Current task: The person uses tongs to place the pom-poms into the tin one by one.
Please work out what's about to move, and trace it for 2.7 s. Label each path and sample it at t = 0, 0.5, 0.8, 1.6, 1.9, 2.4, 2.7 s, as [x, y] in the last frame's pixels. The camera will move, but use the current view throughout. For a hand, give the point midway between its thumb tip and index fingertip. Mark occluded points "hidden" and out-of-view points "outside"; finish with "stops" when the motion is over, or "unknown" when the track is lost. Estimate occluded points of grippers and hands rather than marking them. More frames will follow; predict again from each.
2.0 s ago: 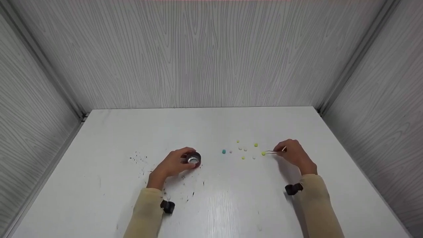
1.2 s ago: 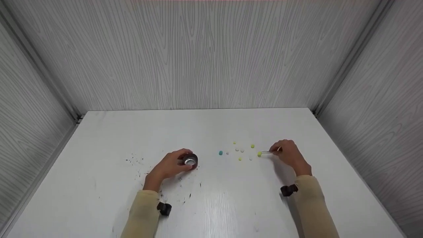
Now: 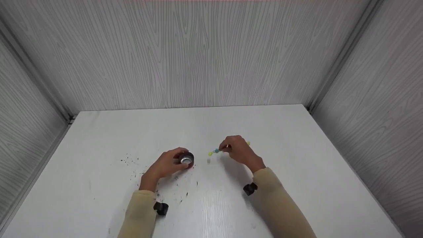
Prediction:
metal tweezers: [221, 149] [206, 151] [202, 153] [229, 143] [241, 140] [254, 137] [258, 139]
large yellow pom-pom: [210, 153] [196, 154] [192, 157] [187, 158] stops
right hand: [219, 146] [204, 147] [200, 149] [225, 141] [237, 137] [250, 135] [255, 137]

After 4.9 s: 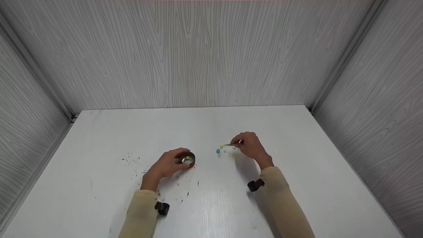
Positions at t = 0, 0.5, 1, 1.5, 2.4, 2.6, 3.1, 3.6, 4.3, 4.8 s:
metal tweezers: [233, 144] [221, 146] [209, 150] [204, 153] [222, 145] [226, 144] [230, 144] [229, 146] stops
large yellow pom-pom: [221, 147] [210, 150] [198, 154] [193, 156] [190, 161] stops
right hand: [230, 141] [218, 143] [207, 146] [202, 148] [218, 143] [222, 142] [227, 141] [228, 144] stops

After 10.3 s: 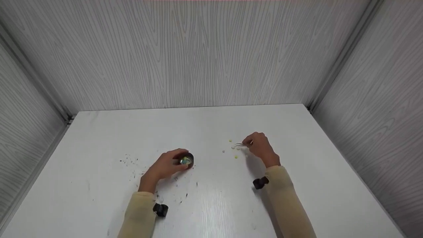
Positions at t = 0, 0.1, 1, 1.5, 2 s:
metal tweezers: [244, 144] [243, 144] [240, 143] [235, 143] [223, 146]
small white pom-pom: [233, 148] [233, 148] [229, 146] [222, 145] [210, 150]
right hand: [243, 141] [242, 141] [241, 140] [233, 139] [221, 142]

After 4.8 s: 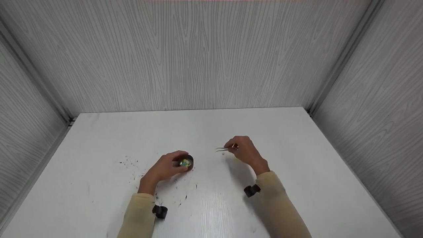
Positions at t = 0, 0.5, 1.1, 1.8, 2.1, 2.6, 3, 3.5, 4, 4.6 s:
metal tweezers: [227, 148] [233, 146] [240, 146] [246, 146] [247, 147] [247, 148] [248, 148] [249, 147] [246, 145] [240, 145]
small white pom-pom: [238, 151] [238, 151] [238, 151] [238, 151] [238, 151] [238, 151] [238, 151] [238, 150] [235, 148] [229, 147]
right hand: [224, 145] [229, 143] [236, 144] [243, 143] [244, 144] [246, 144] [246, 145] [246, 143] [243, 142] [238, 141]

